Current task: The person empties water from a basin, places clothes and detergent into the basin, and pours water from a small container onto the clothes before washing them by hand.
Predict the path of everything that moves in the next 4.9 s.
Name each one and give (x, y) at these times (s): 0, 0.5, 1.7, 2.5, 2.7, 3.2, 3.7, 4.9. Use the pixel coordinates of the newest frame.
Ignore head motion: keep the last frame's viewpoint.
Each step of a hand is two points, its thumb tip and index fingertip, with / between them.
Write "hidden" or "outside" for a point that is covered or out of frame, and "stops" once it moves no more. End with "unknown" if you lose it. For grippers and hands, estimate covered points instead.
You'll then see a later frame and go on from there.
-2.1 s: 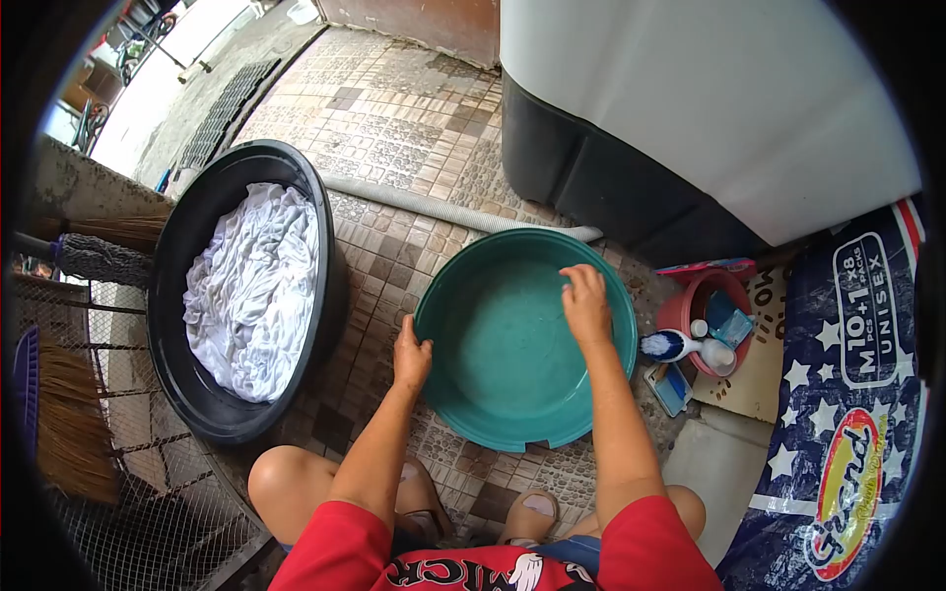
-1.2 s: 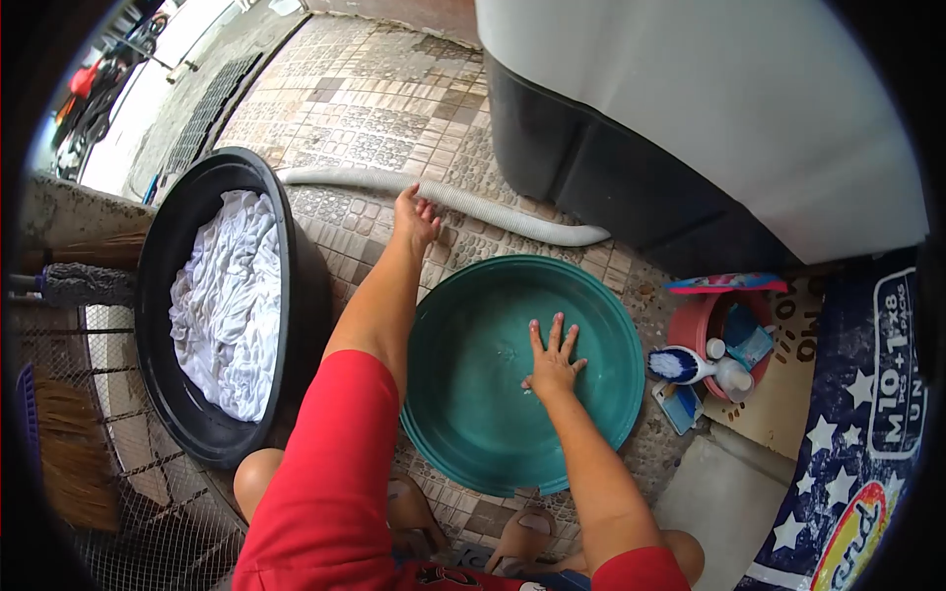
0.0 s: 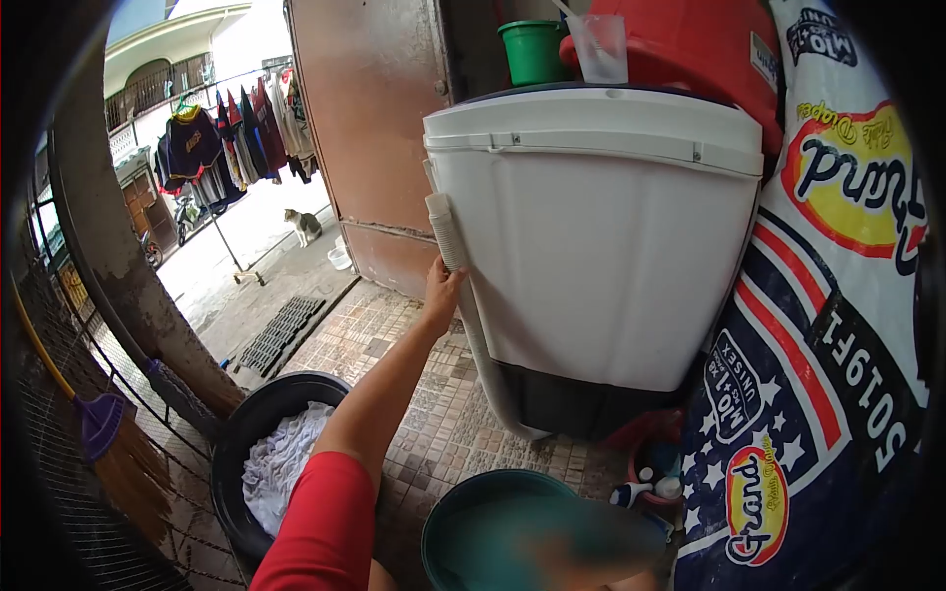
green plastic basin: (510, 539) (510, 539) (510, 539) (508, 538) (527, 515) (441, 506) (280, 462) (199, 219)
white drain hose: (470, 310) (504, 308) (470, 304) stops
left hand: (463, 267)/(454, 254) (511, 278)/(487, 255) (471, 366)/(451, 328) (427, 542)/(428, 533) (431, 533)/(431, 527) (314, 519)/(322, 509) (136, 503)/(157, 492) (151, 236)/(160, 252)
right hand: (529, 559)/(526, 533) (525, 560)/(517, 538) (528, 555)/(522, 536) (576, 505)/(572, 493) (582, 453)/(574, 447) (528, 435)/(520, 424) (357, 308)/(363, 305) (339, 74)/(334, 85)

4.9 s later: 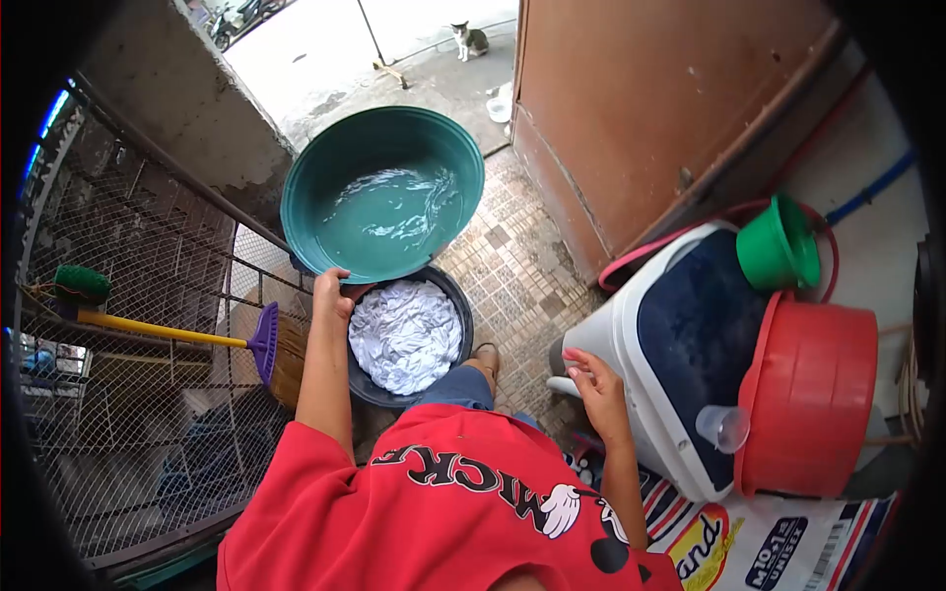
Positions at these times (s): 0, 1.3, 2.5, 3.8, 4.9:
green plastic basin: (383, 197) (410, 85) (308, 52) (247, 80) (148, 179)
left hand: (344, 270)/(348, 264) (379, 101)/(375, 105) (291, 60)/(288, 67) (235, 92)/(231, 100) (157, 210)/(163, 215)
right hand: (574, 368)/(570, 348) (464, 70)/(461, 70) (340, 24)/(338, 24) (266, 56)/(263, 59) (137, 171)/(137, 174)

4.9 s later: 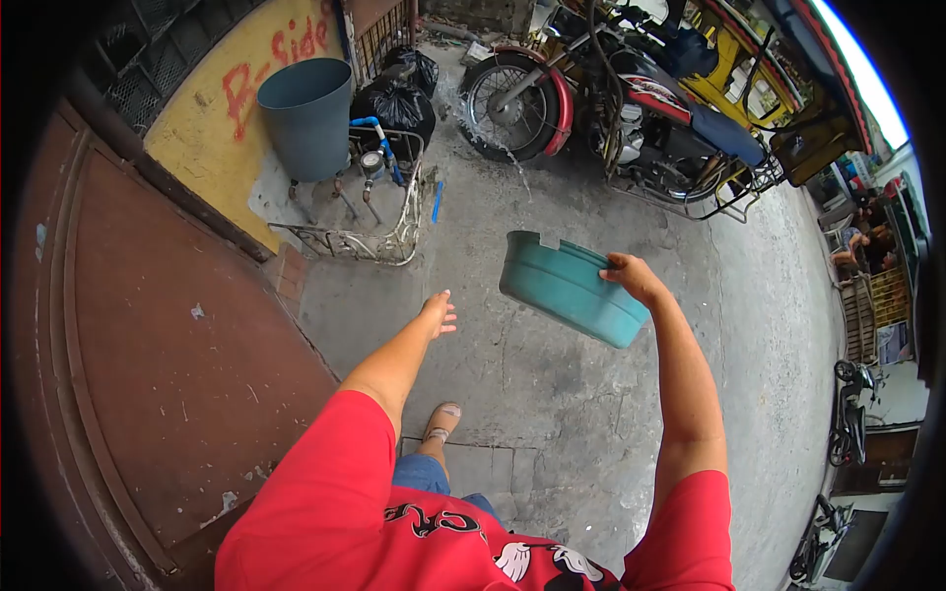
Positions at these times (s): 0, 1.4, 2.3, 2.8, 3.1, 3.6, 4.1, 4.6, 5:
green plastic basin: (573, 288) hidden outside outside outside outside (87, 527) (73, 472) (61, 436)
left hand: (450, 289)/(446, 293) outside outside outside outside outside (108, 555)/(110, 549) (85, 499)/(87, 492) (71, 464)/(74, 458)
right hand: (601, 274)/(604, 265) (524, 486)/(533, 462) outside outside outside outside (181, 529)/(181, 524) (172, 519)/(173, 516) (185, 512)/(186, 509)

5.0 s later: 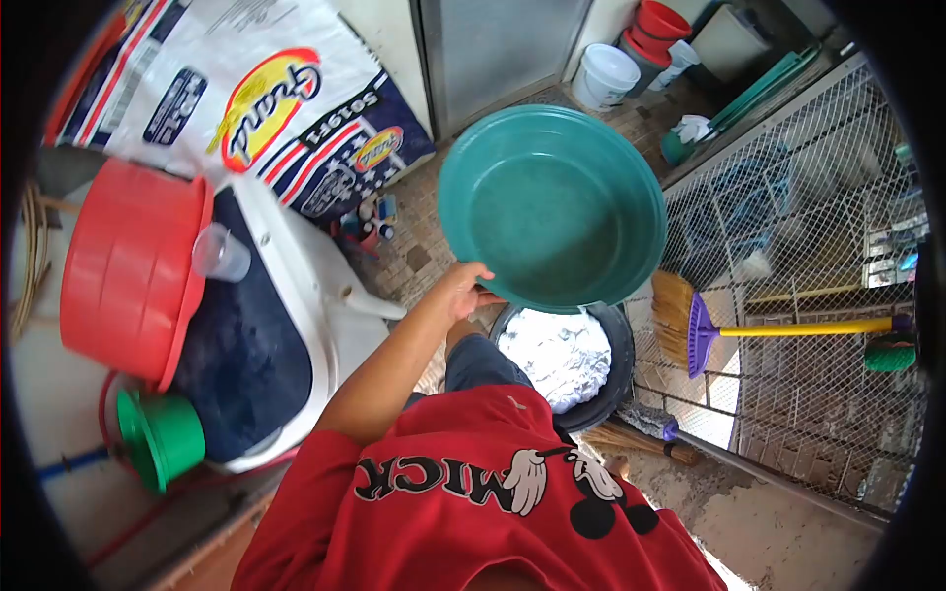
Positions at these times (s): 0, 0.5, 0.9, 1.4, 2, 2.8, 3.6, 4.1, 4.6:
green plastic basin: (551, 208) (543, 88) (574, 56) (626, 50) (671, 50) (713, 53) (709, 71) (694, 85) (684, 92)
left hand: (494, 272)/(502, 264) (493, 119)/(495, 120) (530, 74)/(531, 79) (588, 48)/(587, 54) (645, 45)/(646, 46) (693, 43)/(688, 41) (695, 63)/(687, 57) (681, 74)/(678, 66) (673, 78)/(667, 72)
right hand: (604, 459)/(609, 456) (623, 304)/(629, 300) outside outside (677, 20)/(674, 21) (719, 87)/(719, 87) (716, 110)/(717, 128) (710, 126)/(710, 142) (712, 117)/(710, 124)

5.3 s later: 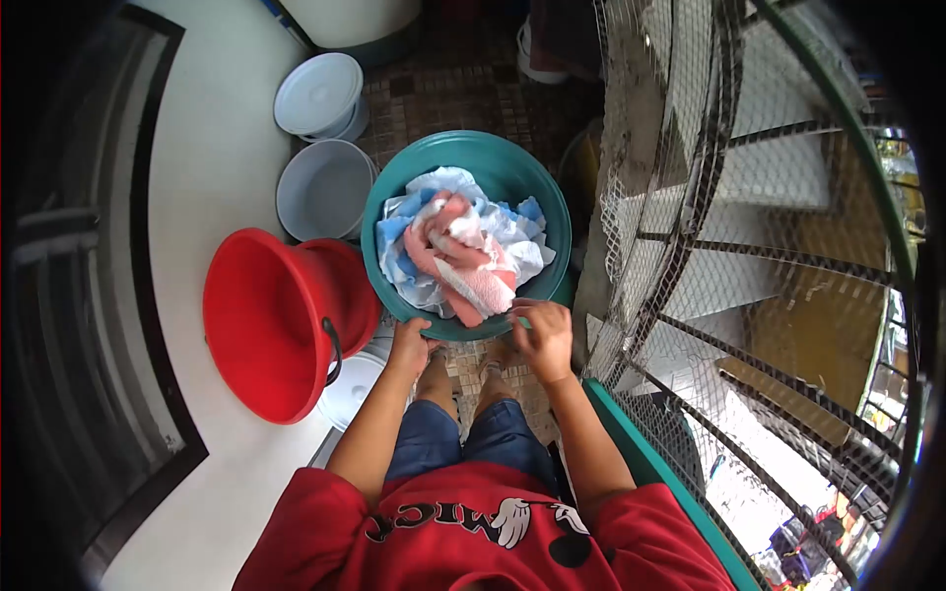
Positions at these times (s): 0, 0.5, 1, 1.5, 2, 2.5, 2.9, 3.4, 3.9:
green plastic basin: (466, 236) (469, 231) (370, 157) (293, 59) (271, 90) (247, 57) (269, 44) (255, 59) (249, 44)
bundle of white, pink and blue towels: (461, 248) (457, 237) (357, 169) (285, 70) (284, 108) (258, 74) (279, 58) (266, 72) (259, 58)
left hand: (426, 322)/(426, 308) (414, 338)/(408, 306) (333, 281)/(339, 254) (287, 181)/(288, 170) (276, 178)/(279, 168) (244, 126)/(248, 123) (289, 81)/(296, 84) (282, 97)/(281, 107) (274, 69)/(276, 78)
right hand: (512, 320)/(520, 314) (468, 324)/(445, 302) (378, 117)/(359, 101) outside outside unknown

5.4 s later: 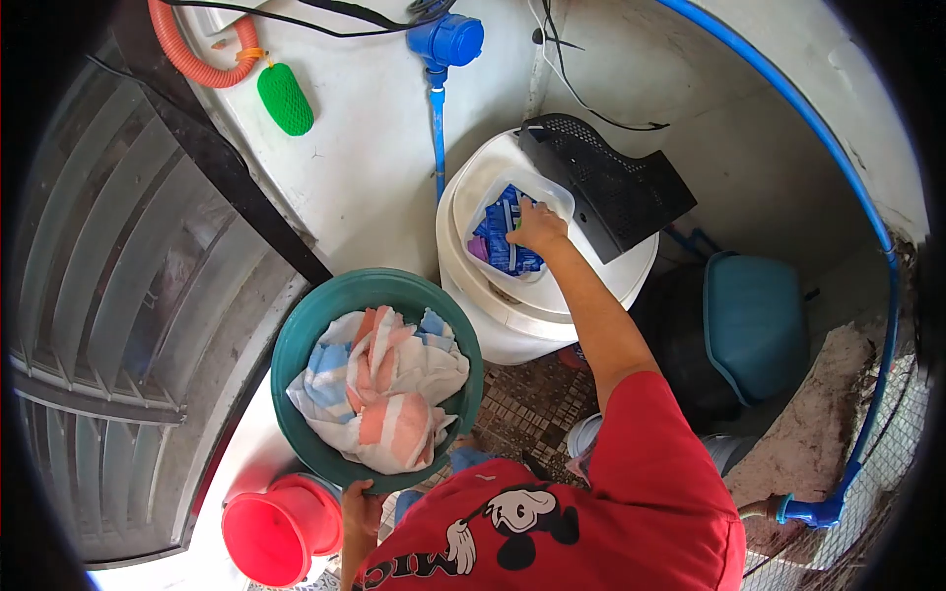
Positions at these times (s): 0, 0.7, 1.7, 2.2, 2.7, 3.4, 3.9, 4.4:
green-handled scissors: (519, 223) hidden (594, 247) stops
blue detergent sachet: (508, 236) (508, 236) (532, 205) (413, 376) (385, 409) (355, 327) (417, 330) (388, 327)
right hand: (508, 241)/(525, 206) (599, 192)/(611, 177) (545, 212)/(545, 203) (438, 365)/(405, 347) (405, 391)/(364, 386) (363, 319)/(341, 304) (423, 323)/(402, 306) (395, 326)/(372, 310)

